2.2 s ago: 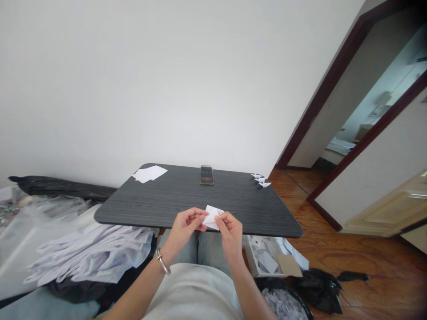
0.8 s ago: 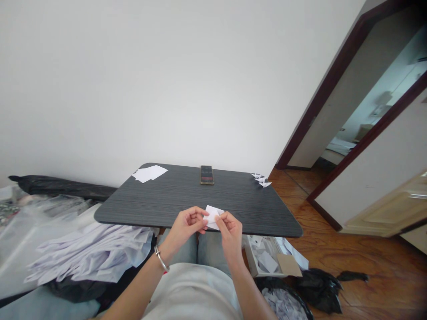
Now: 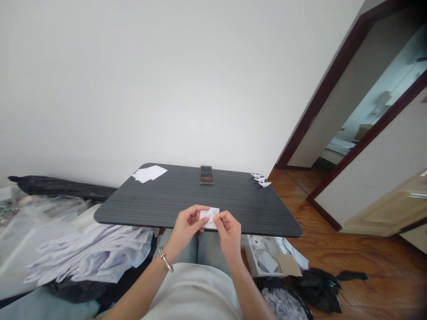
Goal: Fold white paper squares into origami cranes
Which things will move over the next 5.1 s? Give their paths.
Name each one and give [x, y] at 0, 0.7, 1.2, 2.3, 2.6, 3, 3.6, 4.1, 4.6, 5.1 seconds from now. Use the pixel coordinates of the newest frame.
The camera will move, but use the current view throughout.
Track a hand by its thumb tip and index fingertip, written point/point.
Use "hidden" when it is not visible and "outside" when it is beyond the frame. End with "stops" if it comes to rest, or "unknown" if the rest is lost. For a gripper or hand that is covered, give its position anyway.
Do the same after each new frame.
right hand: [214, 216]/[216, 224] [215, 216]/[217, 222] [216, 215]/[216, 220] [215, 217]/[214, 222] [215, 217]/[215, 223] [216, 216]/[220, 210] [215, 216]/[214, 224] [217, 219]/[213, 225] [215, 222]/[214, 229] [219, 220]/[216, 232]

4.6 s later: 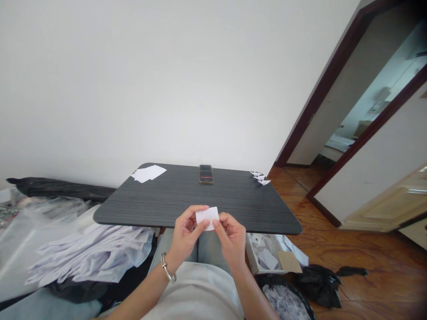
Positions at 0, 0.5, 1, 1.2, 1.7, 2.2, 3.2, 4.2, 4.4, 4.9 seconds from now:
left hand: [209, 222]/[208, 210] [210, 221]/[207, 210] [209, 219]/[208, 209] [208, 218]/[208, 208] [212, 223]/[210, 208] [207, 228]/[210, 204] [208, 221]/[207, 212] [207, 217]/[208, 217] [207, 218]/[205, 218] [206, 217]/[202, 222]

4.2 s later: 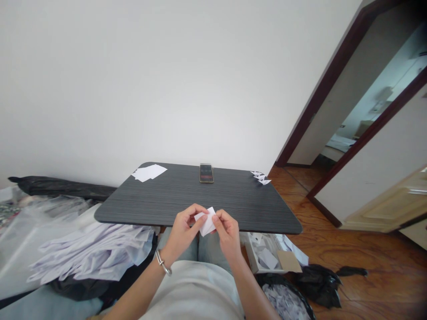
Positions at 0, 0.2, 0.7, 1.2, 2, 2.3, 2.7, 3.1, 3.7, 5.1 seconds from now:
folded white paper square: [207, 221] [208, 222] [208, 222] [208, 222] [208, 214] [208, 211] [206, 210] [207, 211] [208, 212] [201, 212]
left hand: [207, 216]/[209, 216] [208, 217]/[206, 217] [206, 216]/[202, 220] [204, 216]/[201, 222] [203, 212]/[202, 214] [203, 210]/[202, 210] [203, 209]/[199, 209] [203, 210]/[200, 208] [202, 211]/[201, 207] [203, 207]/[201, 215]
right hand: [214, 216]/[213, 227] [213, 216]/[212, 225] [211, 218]/[211, 227] [211, 217]/[212, 226] [206, 220]/[202, 220] [208, 218]/[205, 223] [206, 219]/[204, 225] [206, 217]/[206, 227] [209, 216]/[207, 224] [206, 218]/[209, 228]

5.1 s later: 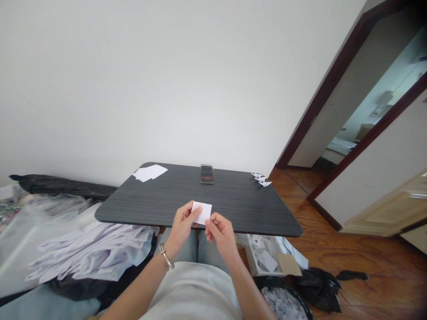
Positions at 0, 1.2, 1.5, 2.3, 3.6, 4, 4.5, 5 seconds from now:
folded white paper square: [202, 212] [203, 219] [198, 214] [204, 208] [206, 209] [205, 215] [210, 210] [207, 210]
left hand: [203, 208]/[201, 216] [206, 211]/[203, 222] [202, 206]/[199, 217] [205, 212]/[207, 219] [200, 209]/[202, 207] [202, 212]/[204, 210] [204, 219]/[204, 215] [203, 218]/[202, 219]
right hand: [206, 219]/[209, 228] [207, 218]/[208, 226] [206, 220]/[205, 224] [212, 215]/[212, 222] [213, 217]/[212, 213] [209, 221]/[206, 220] [212, 219]/[209, 216] [209, 221]/[210, 220]

